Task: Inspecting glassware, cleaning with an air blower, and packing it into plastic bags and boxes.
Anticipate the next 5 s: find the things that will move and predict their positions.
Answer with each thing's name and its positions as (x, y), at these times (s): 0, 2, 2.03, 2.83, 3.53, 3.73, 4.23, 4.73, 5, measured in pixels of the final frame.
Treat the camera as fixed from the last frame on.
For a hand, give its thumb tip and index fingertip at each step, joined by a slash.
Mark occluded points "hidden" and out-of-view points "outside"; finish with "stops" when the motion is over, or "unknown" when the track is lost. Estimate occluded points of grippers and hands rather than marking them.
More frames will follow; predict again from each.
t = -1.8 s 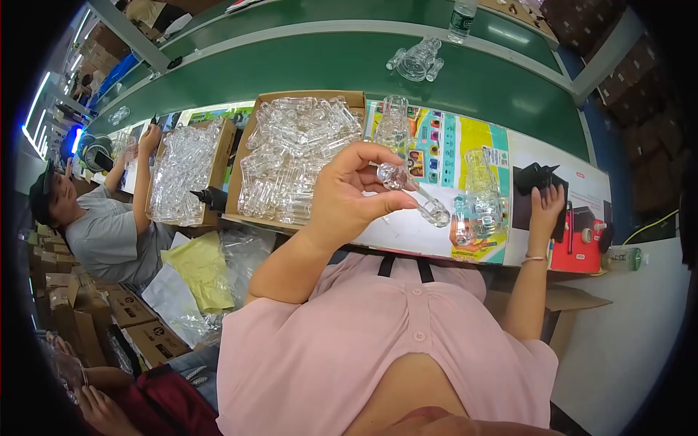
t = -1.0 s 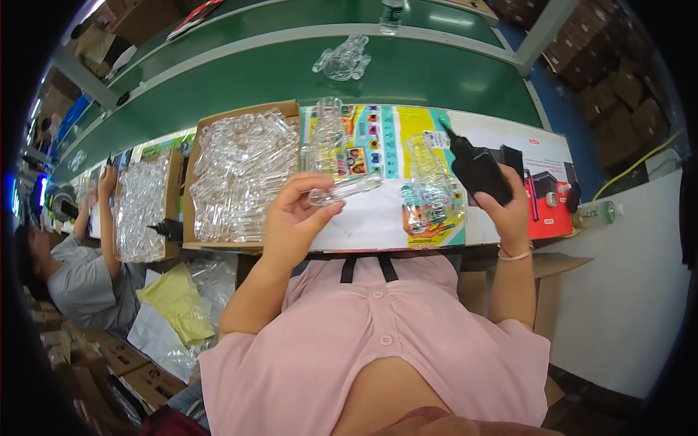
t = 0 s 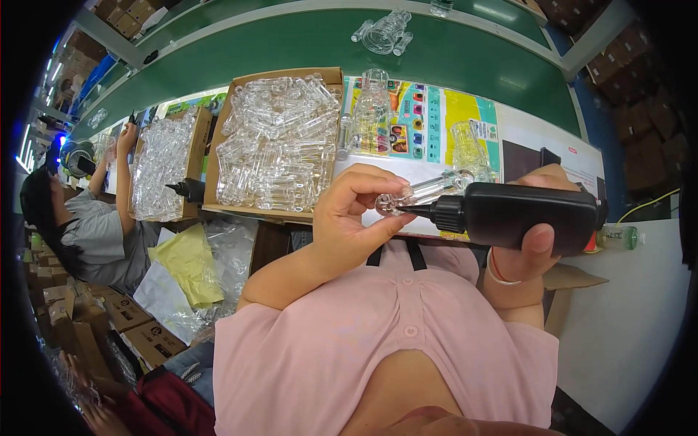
black squeeze bottle with nozzle: (518, 217) (500, 297) (501, 298) (518, 279) (555, 149) (533, 144) (519, 133) stops
small clear glass arm piece: (423, 191) (410, 255) (410, 255) (407, 248) (412, 214) (413, 207) (437, 195) (513, 205) (496, 198)
left hand: (407, 218)/(397, 186) (402, 255)/(407, 200) (402, 255)/(407, 201) (399, 253)/(404, 203) (405, 207)/(404, 174) (409, 187)/(413, 174) (438, 181)/(439, 178) (457, 180)/(445, 166) (462, 187)/(449, 154)
right hand: (543, 244)/(533, 176) (493, 343)/(523, 288) (493, 343)/(522, 288) (495, 307)/(523, 257) (559, 167)/(553, 152) (532, 141)/(536, 133) (531, 149)/(550, 142) (532, 191)/(528, 181) (511, 183)/(503, 179)

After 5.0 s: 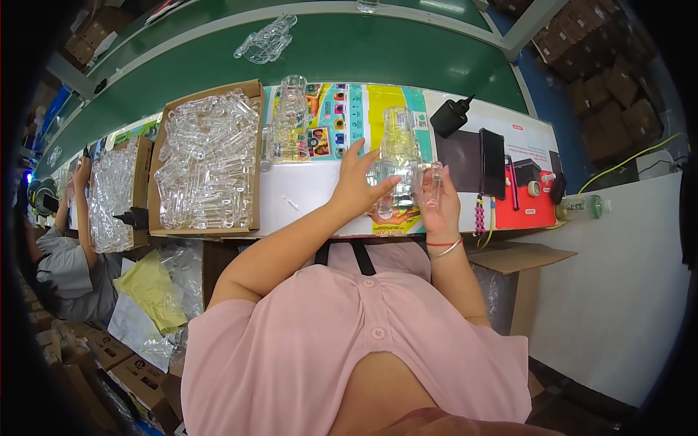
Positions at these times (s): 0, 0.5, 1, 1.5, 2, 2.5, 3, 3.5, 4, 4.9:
small clear glass arm piece: (432, 187) (423, 217) (393, 225) (360, 226) (322, 227) hidden hidden hidden hidden (355, 65)
clear figure-shaped glass with arms: (400, 159) (375, 176) (352, 194) (340, 351) (250, 193) (265, 163) (395, 46) (373, 51) stops
clear figure-shaped glass: hidden hidden hidden hidden hidden hidden hidden hidden (88, 269) (329, 206)
left hand: (391, 182)/(375, 149) (363, 253)/(325, 162) (344, 264)/(318, 165) (352, 335)/(373, 311) (250, 209)/(276, 158) (218, 233)/(166, 163) unknown
right hand: (447, 170)/(438, 167) (440, 214)/(437, 185) (400, 225)/(419, 199) (417, 333)/(353, 307) (354, 117)/(288, 138) (347, 174)/(324, 160) (400, 62)/(411, 41) (405, 50)/(427, 51) (337, 154)/(344, 94) (331, 239)/(337, 171)

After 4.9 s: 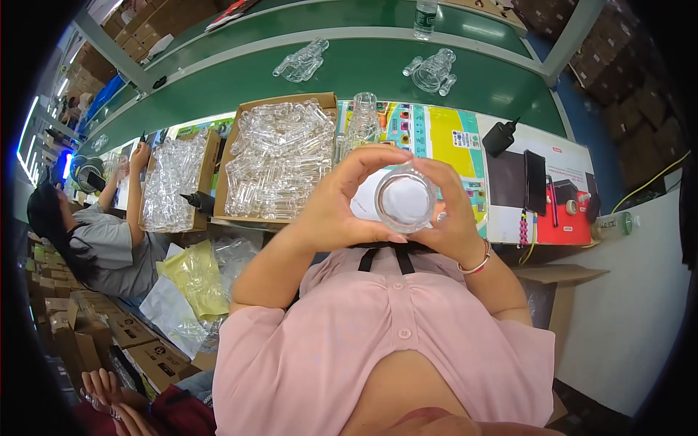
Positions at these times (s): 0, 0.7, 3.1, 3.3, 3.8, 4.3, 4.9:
left hand: (403, 244)/(409, 161) (422, 211)/(403, 142) (151, 123)/(182, 101) (145, 132)/(175, 98) (125, 221)/(141, 188) (501, 314)/(537, 302) (496, 301)/(519, 295)
right hand: (404, 230)/(418, 168) (437, 220)/(403, 177) (507, 313)/(511, 306) (512, 342)/(522, 341) (493, 348)/(511, 344) (515, 309)/(524, 303) (524, 283)/(517, 274)

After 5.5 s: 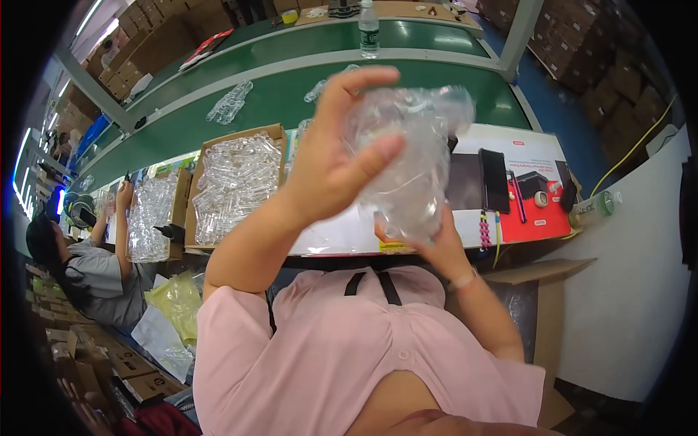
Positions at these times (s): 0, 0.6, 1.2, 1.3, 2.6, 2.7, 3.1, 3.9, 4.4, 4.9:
clear figure-shaped glass: (401, 163) (355, 127) (359, 123) (361, 122) (284, 126) (287, 133) (293, 137) (374, 117) stops
clear plastic bag: (409, 153) (376, 120) (550, 76) (546, 106) (430, 147) (431, 145) (454, 146) (488, 268) (421, 259) (282, 267)
left hand: (399, 141)/(394, 82) (332, 72)/(358, 59) (373, 128)/(348, 68) (373, 128)/(350, 69) (309, 152)/(258, 78) (311, 161)/(265, 88) (316, 166)/(280, 99) (379, 117)/(377, 90) (399, 224)/(406, 120) (274, 270)/(262, 252)
right hand: (409, 241)/(430, 197) (387, 134)/(404, 94) (608, 44)/(606, 28) (598, 54)/(591, 31) (412, 102)/(412, 101) (419, 98)/(418, 98) (471, 87)/(469, 87) (538, 220)/(551, 228) (424, 265)/(453, 254) (377, 262)/(368, 240)

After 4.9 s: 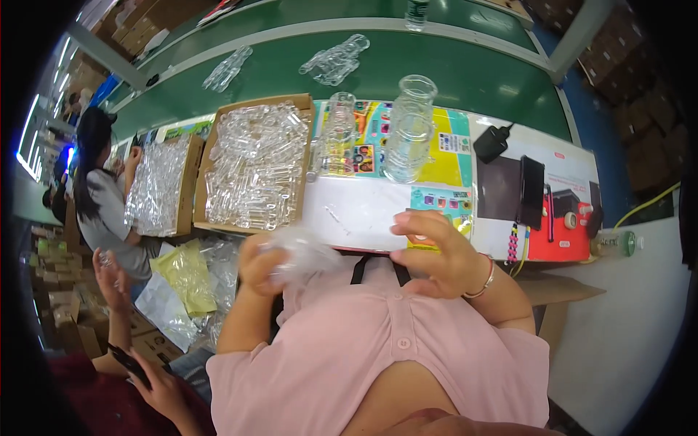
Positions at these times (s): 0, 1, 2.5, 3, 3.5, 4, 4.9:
black squeeze bottle with nozzle: (492, 143) (492, 143) (505, 146) (525, 158) (461, 189) (495, 151) (460, 203)
clear plastic bag: (300, 257) (220, 262) stops
small clear glass arm piece: hidden hidden (297, 145) (266, 195) (314, 180) (365, 200) (370, 203)
left hand: (294, 269)/(281, 249) (226, 274)/(223, 276) (296, 148)/(294, 134) (273, 211)/(258, 194) (308, 205)/(292, 180) (348, 226)/(327, 196) (355, 231)/(334, 206)
right hand: (412, 285)/(405, 259) (387, 233)/(384, 226) (505, 140)/(523, 134) (520, 153)/(527, 148) (463, 220)/(481, 178) (546, 151)/(517, 145) (507, 197)/(478, 167)

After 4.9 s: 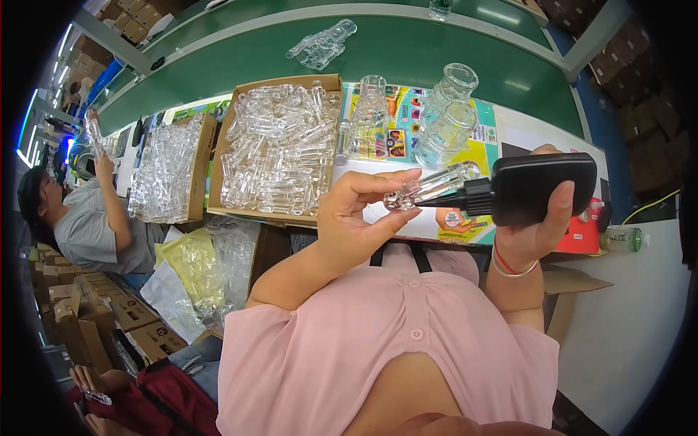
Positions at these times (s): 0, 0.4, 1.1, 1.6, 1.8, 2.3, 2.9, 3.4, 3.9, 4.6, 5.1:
small clear glass arm piece: (432, 186) (384, 196) (240, 172) (242, 162) (244, 153) hidden hidden (327, 82) (362, 120) (343, 144) (381, 192)
left hand: (412, 215)/(396, 187) (379, 200)/(379, 165) (246, 170)/(238, 159) (245, 161)/(240, 151) (251, 152)/(246, 141) (256, 98)/(250, 81) (277, 95)/(273, 84) (311, 100)/(295, 84) (342, 146)/(322, 112) (340, 136)/(335, 116) (382, 164)/(393, 158)
right hand: (569, 187)/(540, 158) (560, 168)/(541, 149) (536, 180)/(521, 176) (539, 181)/(524, 178) (540, 182)/(525, 179) (545, 184)/(532, 185) (543, 187)/(530, 186) (549, 191)/(536, 192) (547, 194)/(531, 190) (544, 193)/(528, 190) (542, 193)/(530, 196)

